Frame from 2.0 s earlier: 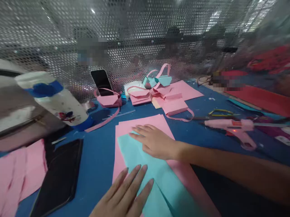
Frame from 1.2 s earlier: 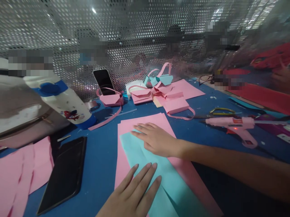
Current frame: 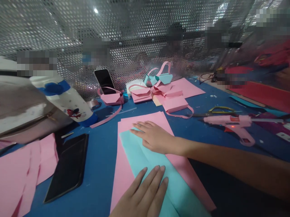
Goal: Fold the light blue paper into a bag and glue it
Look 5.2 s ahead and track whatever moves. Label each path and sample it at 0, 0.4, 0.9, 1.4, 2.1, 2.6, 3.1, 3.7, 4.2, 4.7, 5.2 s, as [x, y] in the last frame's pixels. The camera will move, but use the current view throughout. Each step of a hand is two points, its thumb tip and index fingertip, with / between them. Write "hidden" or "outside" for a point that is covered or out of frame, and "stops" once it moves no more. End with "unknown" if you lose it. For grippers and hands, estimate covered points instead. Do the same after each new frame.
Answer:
light blue paper sheet: [156, 166] [155, 171] [157, 179] [152, 184] [179, 198] [159, 179] [157, 175] [157, 171] [157, 171] stops
left hand: [163, 205]/[166, 180] outside/[183, 200] outside [121, 171]/[129, 183] outside/[159, 199] [133, 164]/[151, 163] [146, 189]/[148, 153] [145, 177]/[146, 150] [144, 176]/[150, 149] [143, 167]/[150, 147] [142, 163]/[150, 147]
right hand: [141, 139]/[130, 130] [141, 139]/[130, 130] [147, 131]/[130, 121] [146, 164]/[146, 158] [156, 181]/[153, 166] [149, 134]/[144, 128] [144, 132]/[146, 136] [143, 131]/[145, 134] [143, 131]/[145, 134] [145, 131]/[146, 135] [146, 132]/[146, 133]

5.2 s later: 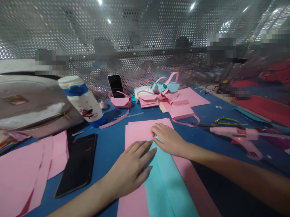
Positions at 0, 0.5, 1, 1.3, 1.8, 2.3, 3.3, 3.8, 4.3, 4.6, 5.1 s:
light blue paper sheet: [164, 179] [165, 182] [164, 182] [167, 184] [180, 185] [169, 179] [170, 178] [171, 179] [172, 184] [172, 185] [169, 184]
left hand: [150, 167]/[158, 151] [152, 147]/[152, 144] [154, 139]/[150, 138] [158, 146]/[146, 142] [153, 146]/[147, 152] [149, 152]/[144, 165] [143, 147]/[143, 164] [146, 149]/[143, 166] [150, 153]/[141, 169] [150, 155]/[139, 170] [149, 155]/[139, 170]
right hand: [154, 137]/[154, 138] [161, 146]/[166, 141] [161, 148]/[167, 143] [157, 147]/[165, 140] [150, 142]/[153, 135] [148, 156]/[152, 148] [151, 154]/[153, 143] [150, 152]/[150, 144] [147, 156]/[151, 154] stops

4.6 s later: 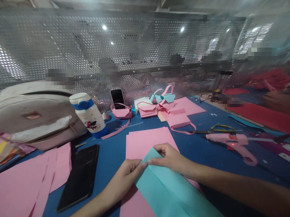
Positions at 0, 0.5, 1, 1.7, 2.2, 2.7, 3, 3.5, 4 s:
light blue paper sheet: [171, 192] [168, 190] [168, 190] [168, 192] [167, 191] [165, 191] [165, 191] [168, 187] [167, 183]
left hand: [149, 162]/[140, 178] [149, 162]/[139, 178] [149, 162]/[144, 177] [149, 162]/[139, 179] [147, 161]/[134, 178] [148, 164]/[134, 181] [148, 164]/[134, 181] [141, 156]/[130, 172] [138, 151]/[134, 168]
right hand: [147, 164]/[153, 162] [146, 163]/[153, 163] [147, 160]/[153, 162] [145, 164]/[155, 164] [148, 157]/[155, 157] [148, 153]/[155, 154] [148, 151]/[157, 154] [149, 152]/[162, 157] [149, 151]/[163, 156]

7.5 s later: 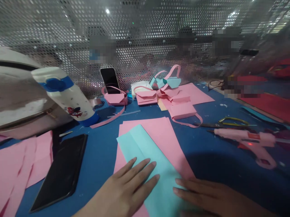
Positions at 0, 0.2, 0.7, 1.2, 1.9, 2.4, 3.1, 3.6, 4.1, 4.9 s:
light blue paper sheet: [156, 169] [159, 174] [161, 175] [160, 176] stops
left hand: [142, 189]/[160, 177] [143, 192]/[164, 183] [143, 190]/[166, 184] [144, 189]/[172, 189] outside outside outside outside outside outside
right hand: outside outside outside outside outside outside outside outside/[199, 212] outside/[198, 213] outside/[205, 216]

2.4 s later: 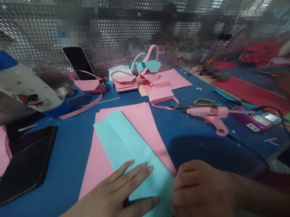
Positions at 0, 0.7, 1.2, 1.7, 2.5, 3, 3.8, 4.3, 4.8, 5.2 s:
light blue paper sheet: [135, 157] [135, 157] [135, 156] [135, 157] [135, 157] [135, 162] [133, 161] [133, 161] [133, 163] [132, 165]
left hand: [133, 198]/[158, 199] [140, 208]/[160, 201] [141, 208]/[160, 199] [145, 211]/[154, 185] [148, 213]/[163, 196] outside/[171, 212] outside outside outside outside
right hand: outside/[175, 213] outside/[174, 211] [171, 181]/[162, 177] [169, 179]/[161, 178] [182, 191]/[168, 180] [196, 207]/[179, 191] [167, 159]/[152, 156] [146, 140]/[137, 136] [132, 128]/[128, 125] [125, 122]/[123, 120]

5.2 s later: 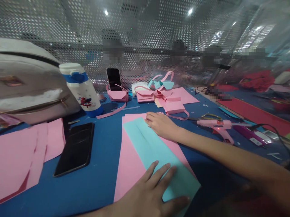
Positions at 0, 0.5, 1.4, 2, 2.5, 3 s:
light blue paper sheet: [157, 157] [157, 157] [151, 159] [148, 146] [151, 149] [151, 154]
left hand: [173, 209]/[192, 197] [174, 196]/[187, 189] [140, 164]/[141, 173] [132, 142]/[143, 126] [130, 150]/[140, 143] [144, 167]/[151, 146]
right hand: [149, 125]/[146, 123] [144, 121]/[143, 119] [155, 122]/[148, 108] [160, 135]/[158, 131] [169, 136]/[165, 138] [164, 157]/[151, 144]

